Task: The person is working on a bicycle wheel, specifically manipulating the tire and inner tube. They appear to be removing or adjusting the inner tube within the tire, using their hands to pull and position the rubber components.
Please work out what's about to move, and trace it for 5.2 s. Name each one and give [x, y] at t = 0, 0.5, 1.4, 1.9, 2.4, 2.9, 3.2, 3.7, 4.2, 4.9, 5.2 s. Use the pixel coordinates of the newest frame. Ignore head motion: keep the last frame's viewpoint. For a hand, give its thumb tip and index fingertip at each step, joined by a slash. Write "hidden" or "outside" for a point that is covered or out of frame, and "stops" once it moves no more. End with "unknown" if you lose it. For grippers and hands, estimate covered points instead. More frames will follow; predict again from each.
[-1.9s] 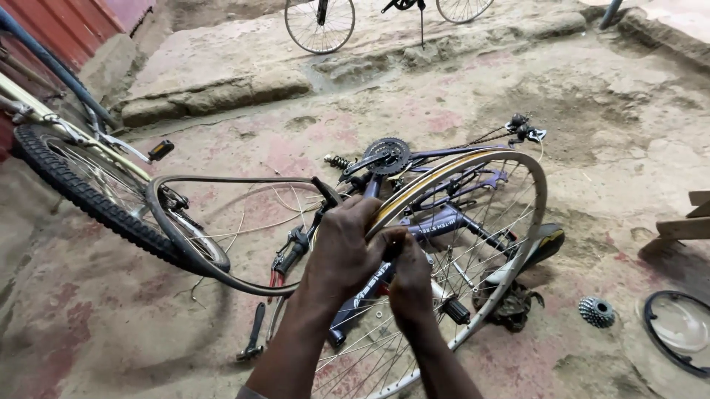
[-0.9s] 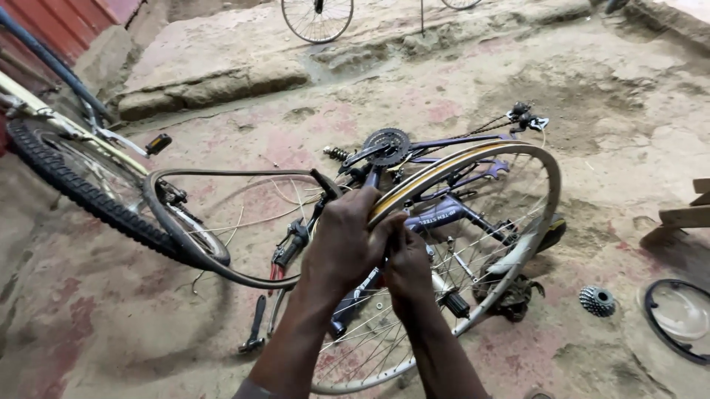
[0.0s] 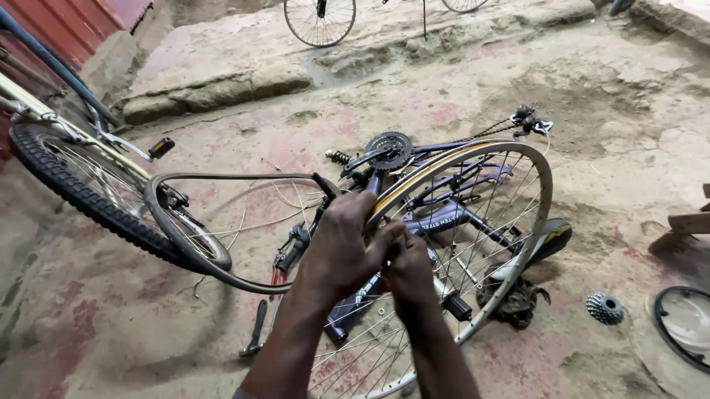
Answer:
left hand: [400, 228]/[375, 222] [401, 234]/[388, 209] [404, 235]/[382, 214] [404, 227]/[380, 211] [402, 225]/[373, 222] [391, 238]/[383, 210] [401, 222]/[371, 217] [397, 233]/[381, 208] [399, 224]/[382, 218] [405, 217]/[378, 216] [403, 238]/[387, 214]
right hand: [367, 237]/[373, 256] [387, 223]/[386, 251] [373, 229]/[371, 247] [384, 219]/[369, 251] [390, 232]/[365, 238] [377, 230]/[380, 247] [393, 228]/[368, 245] [377, 229]/[368, 244] [369, 254]/[366, 249] [398, 233]/[366, 250] [388, 225]/[376, 240]

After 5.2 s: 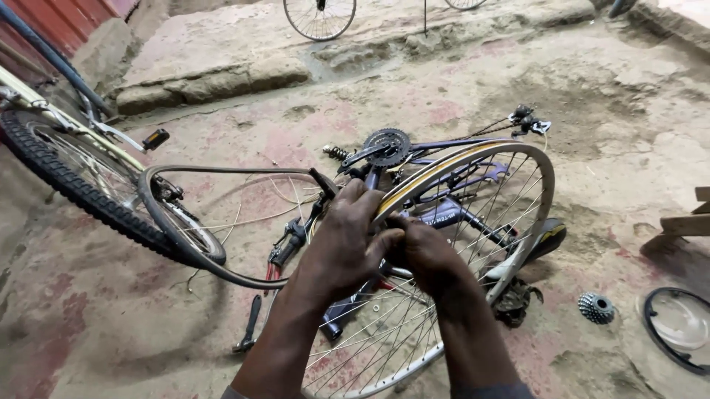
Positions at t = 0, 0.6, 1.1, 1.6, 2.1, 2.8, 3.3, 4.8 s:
left hand: [401, 237]/[386, 212] [404, 232]/[385, 209] [401, 221]/[376, 213] [404, 221]/[378, 211] [405, 220]/[380, 214] [396, 219]/[374, 215] [397, 217]/[376, 213] [406, 232]/[395, 201]
right hand: [386, 223]/[374, 239] [378, 234]/[369, 246] [397, 225]/[375, 238] [393, 230]/[375, 239] [403, 226]/[373, 235] [382, 235]/[388, 221] [383, 231]/[387, 226] [387, 226]/[364, 236]

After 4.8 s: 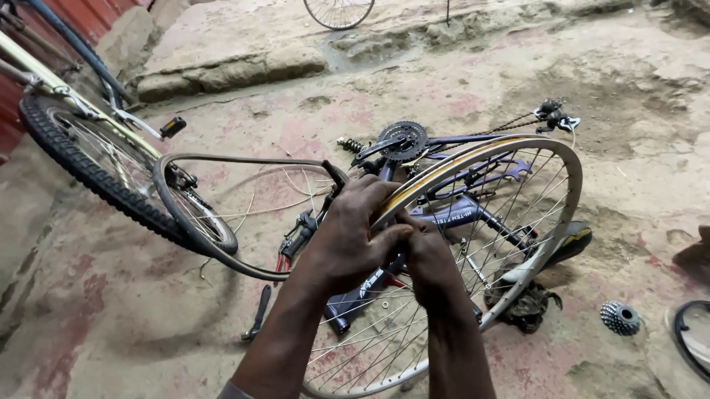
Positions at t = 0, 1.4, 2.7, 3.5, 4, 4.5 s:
left hand: [416, 229]/[407, 196] [401, 214]/[374, 213] [396, 204]/[374, 215] [399, 205]/[378, 213] [396, 205]/[387, 205] [405, 206]/[397, 202]
right hand: [397, 222]/[373, 230] [402, 229]/[388, 224] [394, 230]/[384, 224] [391, 223]/[393, 214] [374, 238]/[374, 224] [404, 216]/[402, 215]

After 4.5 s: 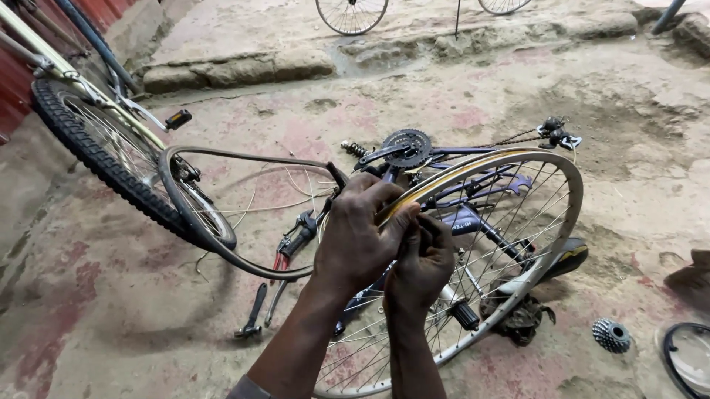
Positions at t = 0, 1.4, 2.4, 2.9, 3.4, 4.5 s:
left hand: [417, 206]/[408, 202] [410, 202]/[401, 206] [392, 192]/[400, 207] [396, 195]/[397, 203] [401, 198]/[396, 217] [385, 200]/[387, 203]
right hand: [414, 217]/[412, 216] [392, 230]/[384, 222] [408, 224]/[393, 214] [414, 213]/[397, 208] [414, 223]/[407, 217] [399, 219]/[392, 212]

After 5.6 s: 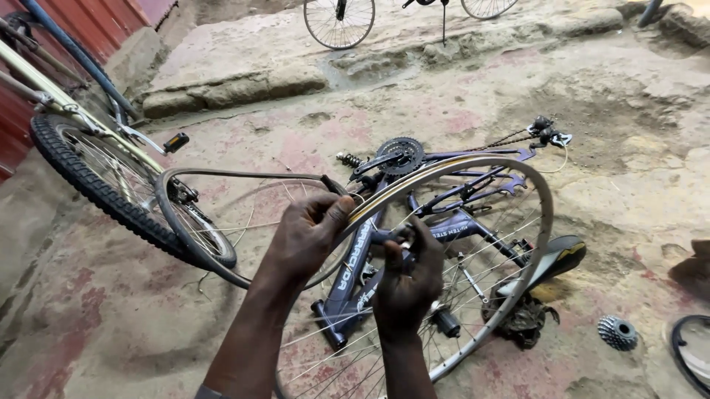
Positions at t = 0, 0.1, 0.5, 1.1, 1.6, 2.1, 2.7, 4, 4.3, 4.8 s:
small round metal spoke wrench: [404, 241] [391, 237] [372, 233] [368, 231] [365, 233] [369, 230] [367, 237] [366, 231] stops
left hand: [353, 204]/[360, 216] [358, 214]/[353, 227] [357, 209]/[360, 214] [355, 210]/[361, 218] [355, 205]/[365, 222] [375, 216]/[372, 224] [370, 211]/[364, 225] [371, 210]/[360, 216] [368, 211]/[371, 221] [367, 207]/[369, 208]
right hand: [388, 243]/[412, 220] [378, 245]/[397, 220] [356, 243]/[376, 219] [365, 241]/[371, 219] [358, 238]/[363, 219] [386, 221]/[362, 265] [351, 247]/[369, 219] [366, 235]/[366, 225] [378, 223]/[356, 258] [367, 232]/[357, 244]

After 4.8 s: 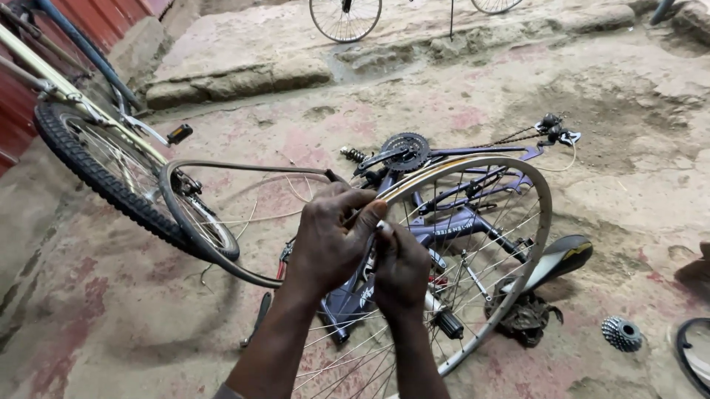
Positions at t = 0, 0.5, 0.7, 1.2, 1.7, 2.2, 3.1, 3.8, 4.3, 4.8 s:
left hand: [384, 203]/[385, 204] [383, 224]/[381, 206] [392, 222]/[380, 212] [387, 214]/[379, 219] [388, 209]/[373, 211] [388, 217]/[384, 208] [390, 213]/[384, 213] [393, 209]/[390, 206] [391, 219]/[383, 207] [387, 219]/[378, 206]
right hand: [382, 229]/[369, 240] [388, 235]/[397, 219] [375, 237]/[391, 223] [389, 214]/[375, 256] [378, 237]/[380, 230] [395, 219]/[375, 258] [398, 225]/[377, 241] [396, 218]/[369, 253] [378, 242]/[398, 222] [389, 224]/[374, 245]

